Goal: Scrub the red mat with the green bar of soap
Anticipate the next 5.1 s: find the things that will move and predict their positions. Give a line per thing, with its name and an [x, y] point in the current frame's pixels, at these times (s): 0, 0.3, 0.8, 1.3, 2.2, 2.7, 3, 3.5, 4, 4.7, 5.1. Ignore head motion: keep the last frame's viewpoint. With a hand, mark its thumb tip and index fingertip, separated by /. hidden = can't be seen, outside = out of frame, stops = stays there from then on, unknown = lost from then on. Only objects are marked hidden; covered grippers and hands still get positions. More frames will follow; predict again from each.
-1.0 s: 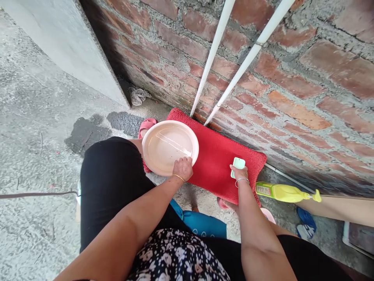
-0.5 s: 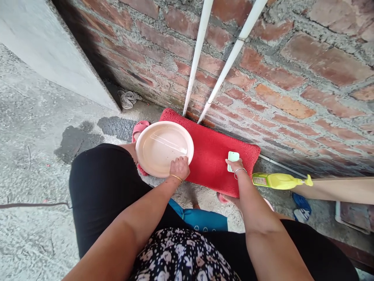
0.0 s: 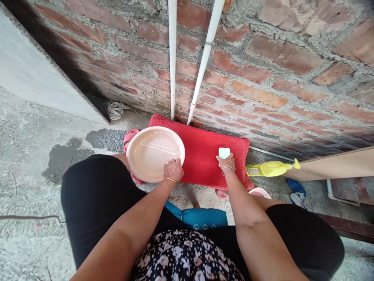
light green soap bar: [224, 155] [223, 155] [192, 173] [211, 172] [209, 172] [201, 164] [219, 165] [212, 158] [218, 162] [205, 163] [201, 161]
right hand: [216, 157]/[232, 154] [219, 162]/[230, 155] [193, 183]/[197, 171] [208, 182]/[216, 173] [203, 182]/[211, 171] [201, 173]/[207, 160] [215, 171]/[224, 163] [209, 164]/[218, 156] [212, 169]/[221, 163] [203, 171]/[211, 162] unknown

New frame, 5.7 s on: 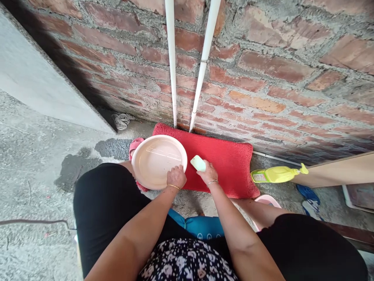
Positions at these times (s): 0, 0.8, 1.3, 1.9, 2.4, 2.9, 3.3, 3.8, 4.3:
light green soap bar: [198, 164] [206, 153] [200, 150] [235, 160] [200, 143] [242, 159] [193, 141] [237, 151] [203, 140]
right hand: [199, 172]/[205, 161] [204, 160]/[212, 152] [197, 156]/[205, 149] [227, 161]/[235, 161] [199, 151]/[205, 141] [235, 161]/[244, 160] [191, 148]/[197, 139] [232, 155]/[241, 152] [200, 146]/[207, 139]

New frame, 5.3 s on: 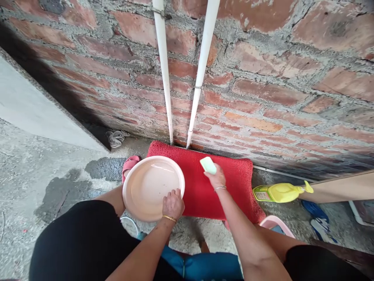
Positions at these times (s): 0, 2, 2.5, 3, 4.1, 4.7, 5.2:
light green soap bar: [209, 165] [235, 164] [231, 184] [230, 193] [214, 193] [219, 189] [216, 186]
left hand: [178, 198]/[179, 194] [178, 198]/[178, 194] [179, 198]/[178, 193] [176, 205]/[177, 196] [176, 214]/[175, 199] [177, 207]/[177, 198] [177, 201]/[177, 196]
right hand: [200, 172]/[207, 163] [233, 172]/[240, 163] [230, 191]/[237, 184] [228, 201]/[236, 193] [209, 202]/[217, 194] [216, 198]/[224, 187] [214, 194]/[222, 182]

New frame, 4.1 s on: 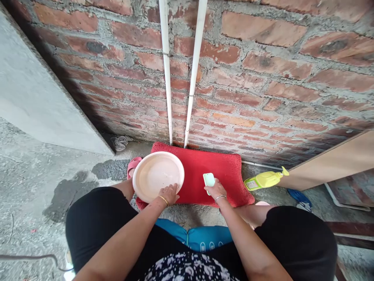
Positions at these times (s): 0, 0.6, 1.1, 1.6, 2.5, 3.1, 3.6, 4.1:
light green soap bar: [209, 180] [214, 178] [211, 175] [215, 182] [223, 193] [205, 193] [217, 200] [186, 192]
left hand: [178, 197]/[177, 187] [179, 192]/[179, 186] [179, 188]/[178, 185] [177, 187]/[178, 184] [178, 186]/[178, 184] [182, 187]/[179, 184] [185, 186]/[180, 184] [186, 183]/[179, 184]
right hand: [206, 187]/[212, 181] [212, 185]/[217, 176] [210, 182]/[216, 172] unknown

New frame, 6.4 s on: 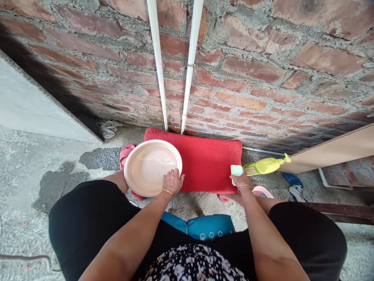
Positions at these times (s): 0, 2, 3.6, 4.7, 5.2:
light green soap bar: [236, 173] [224, 171] [216, 177] [217, 159] [194, 151]
left hand: [183, 175]/[177, 173] [178, 176]/[176, 173] [176, 175]/[176, 173] [174, 179]/[176, 176] [174, 179]/[175, 174]
right hand: [230, 175]/[239, 173] [218, 178]/[224, 172] [213, 183]/[220, 175] [211, 163]/[219, 157] [194, 158]/[198, 147]

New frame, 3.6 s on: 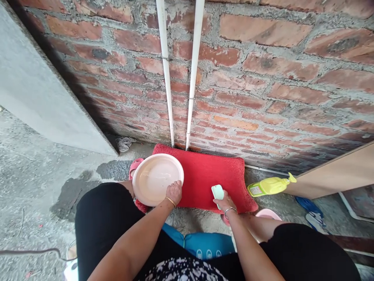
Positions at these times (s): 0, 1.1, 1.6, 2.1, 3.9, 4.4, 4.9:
light green soap bar: [218, 193] [219, 174] [197, 166] hidden hidden [247, 195] [250, 198]
right hand: [215, 199]/[222, 191] [213, 178]/[221, 173] [197, 173]/[201, 162] unknown

